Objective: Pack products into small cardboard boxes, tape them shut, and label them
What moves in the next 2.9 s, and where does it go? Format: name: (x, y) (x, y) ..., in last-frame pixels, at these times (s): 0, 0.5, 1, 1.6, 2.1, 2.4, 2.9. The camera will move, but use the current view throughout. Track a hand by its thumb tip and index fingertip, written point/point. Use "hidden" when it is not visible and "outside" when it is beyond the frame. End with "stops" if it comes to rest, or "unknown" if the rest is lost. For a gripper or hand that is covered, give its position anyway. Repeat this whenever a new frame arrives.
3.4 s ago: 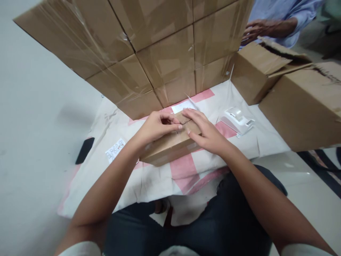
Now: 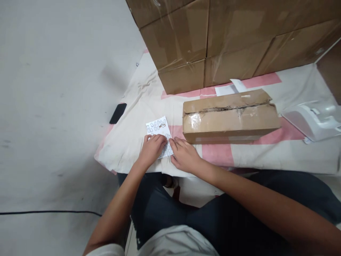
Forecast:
small taped cardboard box: (230, 118) (230, 118) (230, 118) (241, 120) stops
small label sticker: hidden (170, 145) (226, 153) (261, 123) (261, 121) (262, 120) (253, 122)
left hand: (165, 141)/(166, 142) (167, 150)/(169, 150) (216, 157)/(228, 158) (230, 118)/(229, 102) (234, 119)/(228, 103) stops
right hand: (171, 155)/(169, 140) (173, 154)/(170, 152) (228, 160)/(225, 163) (266, 123)/(263, 115) (261, 122)/(267, 123) (261, 121)/(268, 124) (256, 121)/(256, 115)

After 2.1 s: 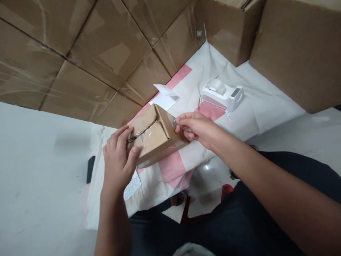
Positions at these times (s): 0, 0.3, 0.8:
right hand: (177, 123)/(178, 123) (176, 123)/(178, 124) (173, 124)/(175, 117)

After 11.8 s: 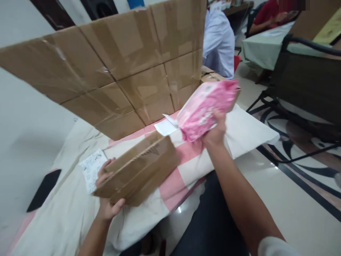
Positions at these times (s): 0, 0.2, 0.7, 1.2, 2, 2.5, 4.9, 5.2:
small cardboard box with scribbles: hidden (153, 160) (164, 172) (162, 164) (164, 160) (156, 167) (144, 171) (147, 169)
pink and white soft packet: (208, 109) (222, 90) (135, 166) (142, 162) (154, 157) (154, 157) hidden hidden
right hand: (211, 110)/(211, 98) (226, 111)/(219, 84) (145, 178)/(134, 163) unknown

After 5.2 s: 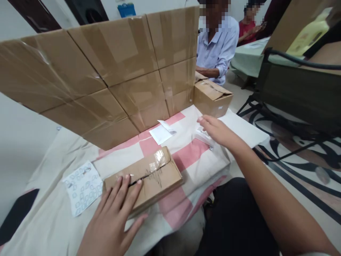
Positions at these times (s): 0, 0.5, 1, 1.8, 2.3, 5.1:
small cardboard box with scribbles: (145, 181) (146, 171) stops
left hand: (140, 210)/(139, 182) (229, 177)/(235, 162) (220, 140)/(200, 124) (216, 141)/(200, 125) (221, 139)/(216, 135) (98, 191)/(103, 187)
right hand: (197, 118)/(196, 126) (209, 121)/(211, 130) (213, 132)/(219, 129) (225, 146)/(233, 149) (224, 141)/(227, 145) (141, 173)/(131, 165)

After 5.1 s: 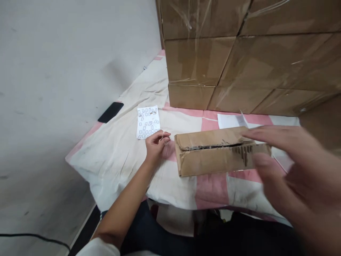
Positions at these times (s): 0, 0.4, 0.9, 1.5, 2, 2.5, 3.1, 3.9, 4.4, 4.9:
small cardboard box with scribbles: (218, 151) (218, 151) (218, 151) (218, 151) (218, 151) (218, 151) (218, 151) (216, 156) (229, 157) (219, 144)
strip of clear tape: hidden (191, 152) (207, 151) (212, 153) (205, 149) (205, 147) (205, 147) hidden hidden hidden
folded white paper: (233, 120) (233, 120) (233, 120) (233, 120) (233, 120) (233, 120) (233, 120) (234, 124) (245, 118) (254, 125)
left hand: (169, 137)/(169, 135) (194, 162)/(192, 143) (197, 151)/(206, 148) (213, 141)/(219, 119) (201, 130)/(212, 119) (202, 130)/(211, 117) (202, 130)/(205, 125) (210, 142)/(208, 132) (211, 172)/(215, 142) (193, 150)/(209, 139)
right hand: (254, 163)/(251, 146) (194, 184)/(197, 165) (211, 165)/(216, 154) (217, 165)/(219, 156) (214, 165)/(208, 158) (215, 180)/(204, 163) (215, 182)/(208, 174) (250, 137)/(254, 130) (281, 122)/(272, 117) (306, 143)/(286, 131)

